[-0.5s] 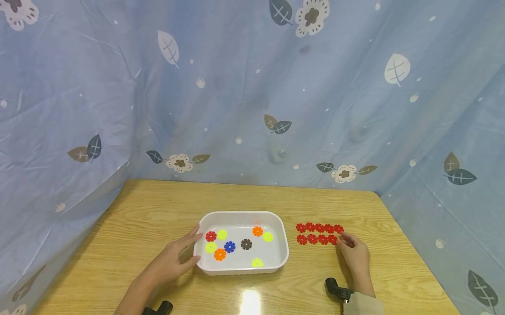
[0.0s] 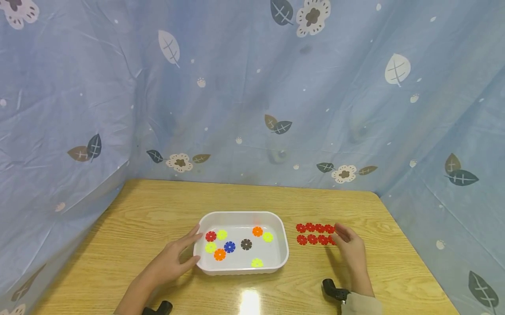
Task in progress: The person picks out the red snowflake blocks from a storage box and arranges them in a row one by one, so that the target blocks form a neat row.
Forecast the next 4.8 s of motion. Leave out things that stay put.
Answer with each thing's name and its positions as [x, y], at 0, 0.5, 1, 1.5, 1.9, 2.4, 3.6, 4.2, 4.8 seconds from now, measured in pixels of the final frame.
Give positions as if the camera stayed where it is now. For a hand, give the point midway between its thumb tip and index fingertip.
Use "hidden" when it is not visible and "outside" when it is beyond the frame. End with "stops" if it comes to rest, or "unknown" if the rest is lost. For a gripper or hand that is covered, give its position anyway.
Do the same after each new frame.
right hand: [337, 229] [311, 224] [277, 224] [243, 223] [221, 225] [211, 228] [210, 239] [211, 239] [217, 229]

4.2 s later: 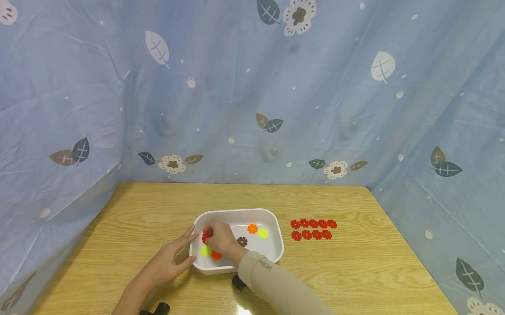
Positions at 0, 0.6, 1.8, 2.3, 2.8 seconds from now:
red snowflake block: [206, 236] [212, 229] [300, 212] [333, 223] [337, 230]
right hand: [206, 239] [212, 229] [302, 213] [336, 222] [343, 232]

